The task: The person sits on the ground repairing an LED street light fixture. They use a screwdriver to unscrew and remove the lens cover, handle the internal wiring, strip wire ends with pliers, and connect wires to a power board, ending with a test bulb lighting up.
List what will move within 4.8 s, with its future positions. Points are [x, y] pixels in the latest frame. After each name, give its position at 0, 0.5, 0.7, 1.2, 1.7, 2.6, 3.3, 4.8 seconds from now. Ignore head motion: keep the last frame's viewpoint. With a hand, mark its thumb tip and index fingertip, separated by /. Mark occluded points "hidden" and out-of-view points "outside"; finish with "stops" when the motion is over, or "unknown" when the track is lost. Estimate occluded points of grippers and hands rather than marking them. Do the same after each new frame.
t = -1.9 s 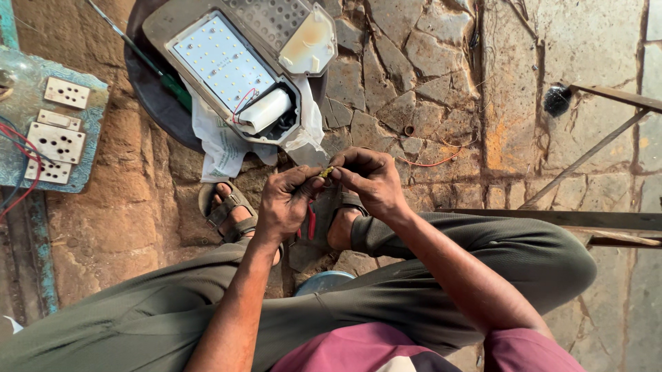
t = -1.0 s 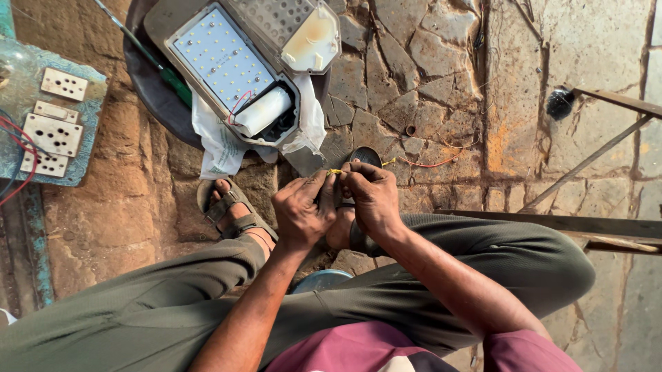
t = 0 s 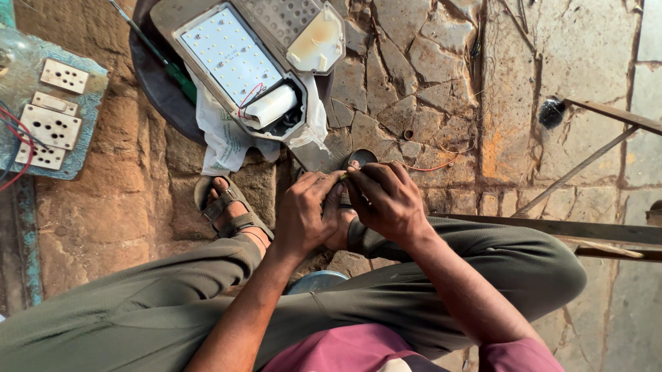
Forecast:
lamp cable with yellow wire end: [342, 177] [349, 181] [351, 181] [350, 187] [358, 201] [351, 200] [349, 176] [355, 204]
left hand: [338, 187]/[340, 172] [346, 206]/[344, 177] [341, 203]/[343, 175] [335, 198]/[346, 179] [335, 208]/[351, 187] [326, 204]/[344, 187] [343, 185]/[347, 177] [346, 212]/[347, 210]
right hand: [351, 184]/[352, 168] [358, 180]/[360, 169] [360, 173]/[359, 174] [360, 188]/[361, 181] [358, 189]/[361, 197] [364, 201]/[366, 207] [357, 167]/[364, 170] [365, 199]/[370, 204]

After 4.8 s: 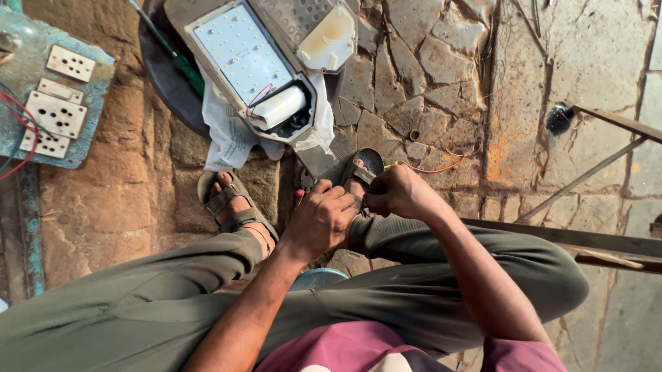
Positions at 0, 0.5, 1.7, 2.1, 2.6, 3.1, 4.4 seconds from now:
lamp cable with yellow wire end: [359, 205] [353, 198] [365, 217] [370, 229] [349, 190] [342, 184] [324, 172]
left hand: [350, 212]/[351, 210] [344, 206]/[343, 198] [346, 223]/[355, 208] [344, 238]/[360, 217] [342, 199]/[345, 194] [338, 188]/[345, 187] [324, 180]/[329, 179]
right hand: [369, 199]/[373, 204] [388, 178]/[398, 181] [381, 218]/[382, 222] [388, 227]/[390, 234] [352, 193]/[360, 178] [346, 175]/[356, 169] [290, 191]/[292, 188]

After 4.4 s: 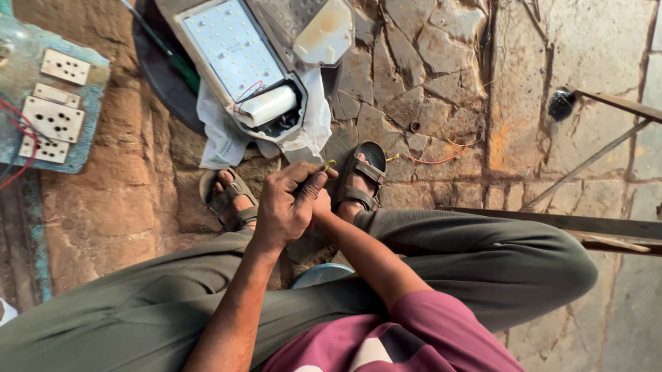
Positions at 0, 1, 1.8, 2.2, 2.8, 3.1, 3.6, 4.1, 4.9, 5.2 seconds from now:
red-handled pliers: hidden [353, 194] [355, 205] [460, 147] [378, 179] [374, 185] [370, 176] [354, 171] [339, 186] [337, 202]
lamp cable with yellow wire end: [325, 167] [330, 171] [324, 182] [313, 176] [327, 182] [323, 186] [350, 199] [373, 203] [335, 193] [334, 192]
left hand: [326, 175]/[331, 174] [333, 177]/[331, 177] [339, 186]/[311, 197] [335, 176]/[298, 196] [321, 188]/[328, 181] [323, 193]/[327, 186] [342, 205]/[345, 195] [356, 206]/[356, 198] [327, 191]/[330, 200] [328, 196]/[331, 200]
right hand: [292, 188]/[293, 185] [373, 235]/[351, 210] [380, 247]/[360, 232] [420, 182]/[426, 150] [378, 216]/[353, 188] [363, 205]/[351, 188] [359, 200]/[360, 194] [379, 200]/[371, 194] [392, 250]/[365, 237] [383, 251]/[355, 237]

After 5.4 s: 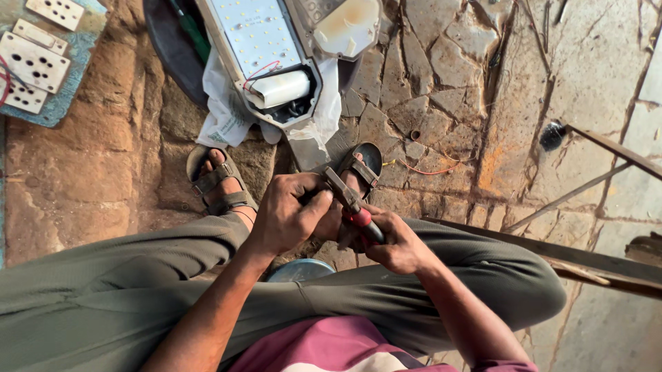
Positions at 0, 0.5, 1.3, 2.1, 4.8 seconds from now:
red-handled pliers: [355, 210] [395, 183] [346, 187] [293, 177] [293, 177]
lamp cable with yellow wire end: [325, 187] [308, 190] [306, 167] [272, 182] [272, 182]
red and blue test leads: [5, 79] [5, 79] [5, 79] [5, 79] outside
left hand: [335, 197]/[332, 198] [336, 178]/[306, 193] [308, 173]/[316, 167] [247, 182]/[220, 150] unknown
right hand: [368, 255]/[345, 241] [384, 225]/[369, 186] [340, 202]/[329, 192] [343, 137]/[355, 120] [175, 141]/[194, 146]

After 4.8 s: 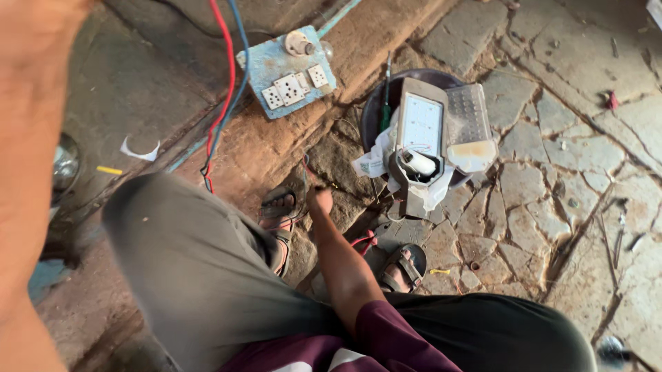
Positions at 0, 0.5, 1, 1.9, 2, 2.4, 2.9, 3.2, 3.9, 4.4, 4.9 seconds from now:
red and blue test leads: [222, 114] [190, 137] [192, 175] [217, 146] [221, 142] [231, 145] [232, 142] [231, 143] [237, 146] stops
right hand: [308, 172]/[313, 183] [303, 187]/[303, 187] [325, 127]/[324, 125] [345, 94]/[341, 97] [344, 94]/[341, 99] [338, 99]/[338, 105] [339, 95]/[339, 102] [340, 102]/[337, 107] [331, 92]/[331, 93] [325, 95]/[329, 99] [323, 92]/[324, 90]

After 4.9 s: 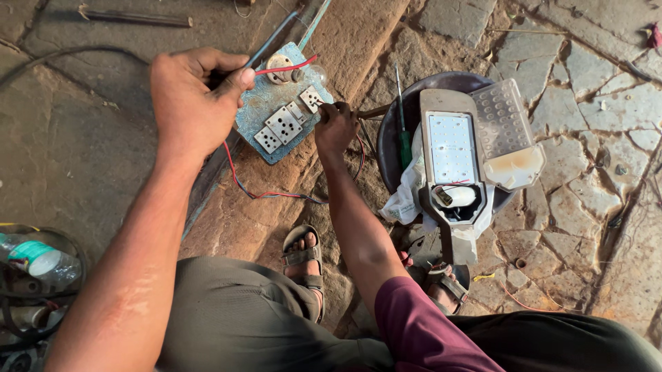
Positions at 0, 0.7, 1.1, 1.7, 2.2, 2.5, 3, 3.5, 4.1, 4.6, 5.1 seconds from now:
red and blue test leads: [238, 184] [240, 184] [242, 198] [289, 271] [327, 268] [331, 259] [328, 256] [353, 255] [248, 258] [244, 230] [246, 229]
left hand: [248, 76]/[247, 64] [259, 73]/[259, 62] [274, 89]/[271, 82] [401, 285]/[393, 283] [391, 306]/[386, 301] [397, 309]/[391, 305] [397, 312]/[390, 306] [366, 276]/[354, 271] [272, 173]/[254, 179] [249, 151]/[228, 167] [244, 151]/[232, 157]
right hand: [320, 108]/[320, 106] [322, 112]/[328, 100] [286, 155]/[286, 140] [406, 283]/[393, 275] [437, 313]/[431, 305] [433, 313]/[428, 306] [428, 312]/[421, 306] [359, 279]/[354, 268] [274, 197]/[266, 182] [331, 116]/[336, 102] [326, 111]/[323, 103]

